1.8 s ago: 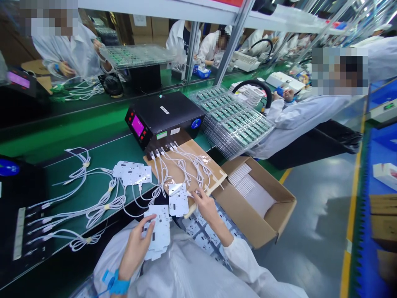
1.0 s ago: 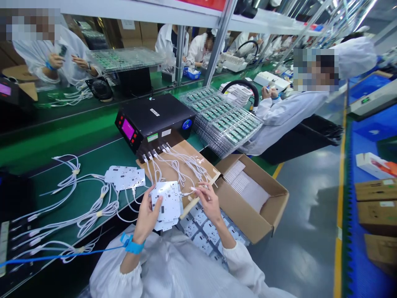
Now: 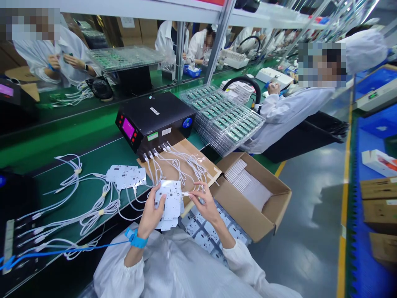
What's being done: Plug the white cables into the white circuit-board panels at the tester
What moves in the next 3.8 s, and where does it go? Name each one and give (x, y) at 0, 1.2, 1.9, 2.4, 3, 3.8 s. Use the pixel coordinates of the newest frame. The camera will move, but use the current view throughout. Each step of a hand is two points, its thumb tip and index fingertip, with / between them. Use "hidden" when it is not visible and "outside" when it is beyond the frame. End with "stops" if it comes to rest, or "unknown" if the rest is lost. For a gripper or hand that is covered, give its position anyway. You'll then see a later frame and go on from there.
white circuit-board panel: (169, 201) (175, 204) (175, 205) (175, 206) (176, 206) (192, 199)
left hand: (165, 194)/(161, 184) (176, 201)/(173, 191) (178, 203)/(176, 192) (179, 202)/(178, 190) (178, 204)/(175, 190) (170, 220)/(163, 203)
right hand: (191, 195)/(188, 195) (204, 179)/(201, 179) (184, 190)/(181, 189) (177, 199)/(172, 197) (176, 199)/(171, 199) (194, 186)/(191, 185)

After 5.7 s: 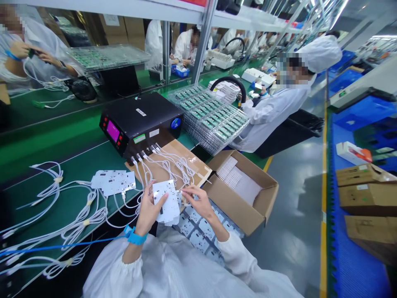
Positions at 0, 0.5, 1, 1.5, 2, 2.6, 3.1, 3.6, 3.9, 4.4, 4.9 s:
white circuit-board panel: (166, 201) (166, 201) (166, 203) (173, 200) (180, 188) (181, 190) (182, 190) (185, 188) (186, 188) (188, 182) (201, 186)
left hand: (168, 192)/(155, 180) (167, 192)/(155, 181) (168, 193)/(158, 182) (175, 194)/(168, 184) (182, 193)/(175, 181) (185, 189)/(181, 178) (189, 189)/(185, 176) (188, 187)/(188, 177) (189, 188)/(189, 176) (189, 183)/(189, 173) (190, 191)/(189, 186)
right hand: (183, 194)/(179, 191) (182, 194)/(179, 191) (182, 196)/(177, 195) (210, 179)/(214, 178) (194, 172)/(191, 173) (184, 176)/(185, 176) (186, 175)/(186, 176) (190, 177)/(186, 176) (190, 176)/(184, 176) (200, 188)/(200, 184) (211, 189)/(207, 184)

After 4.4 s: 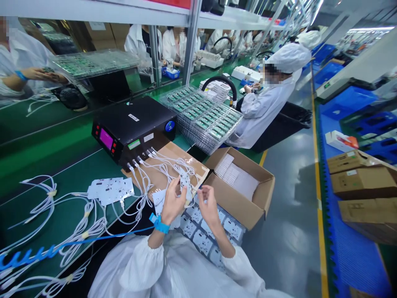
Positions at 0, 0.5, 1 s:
white circuit-board panel: (185, 184) (199, 186) (199, 183)
left hand: (187, 185)/(186, 175) (189, 193)/(187, 188) (187, 186)/(183, 183)
right hand: (198, 188)/(198, 184) (209, 188)/(205, 183) (210, 182)/(207, 181)

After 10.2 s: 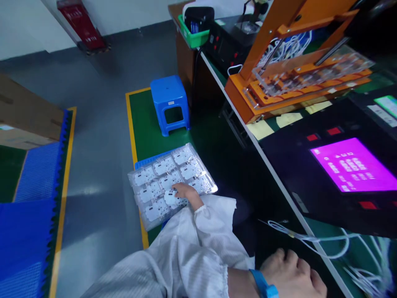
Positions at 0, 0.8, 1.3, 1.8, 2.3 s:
left hand: (300, 277)/(310, 275) (299, 269)/(307, 253) (297, 267)/(304, 250) (296, 264)/(302, 248) (297, 259)/(302, 246)
right hand: (177, 196)/(171, 192) (175, 200)/(171, 193) (175, 201)/(173, 193) (171, 203)/(174, 189) (171, 203)/(175, 189)

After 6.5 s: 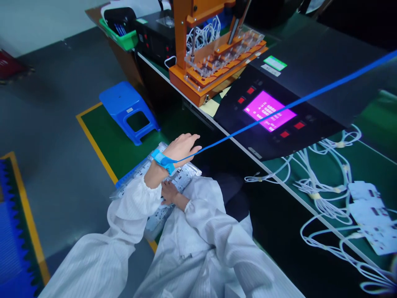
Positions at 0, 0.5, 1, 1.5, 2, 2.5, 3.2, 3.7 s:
stack of white circuit-board panels: (165, 197) (165, 197) (203, 207) (286, 168) (317, 75) (318, 73) (340, 56) (332, 60)
left hand: (199, 147)/(199, 137) (196, 151)/(194, 139) (240, 229)/(237, 205) outside/(376, 168) outside/(390, 34) (393, 42)/(348, 42) outside outside
right hand: (163, 206)/(162, 196) (168, 202)/(165, 193) (211, 236)/(219, 193) outside outside outside outside (392, 117)/outside

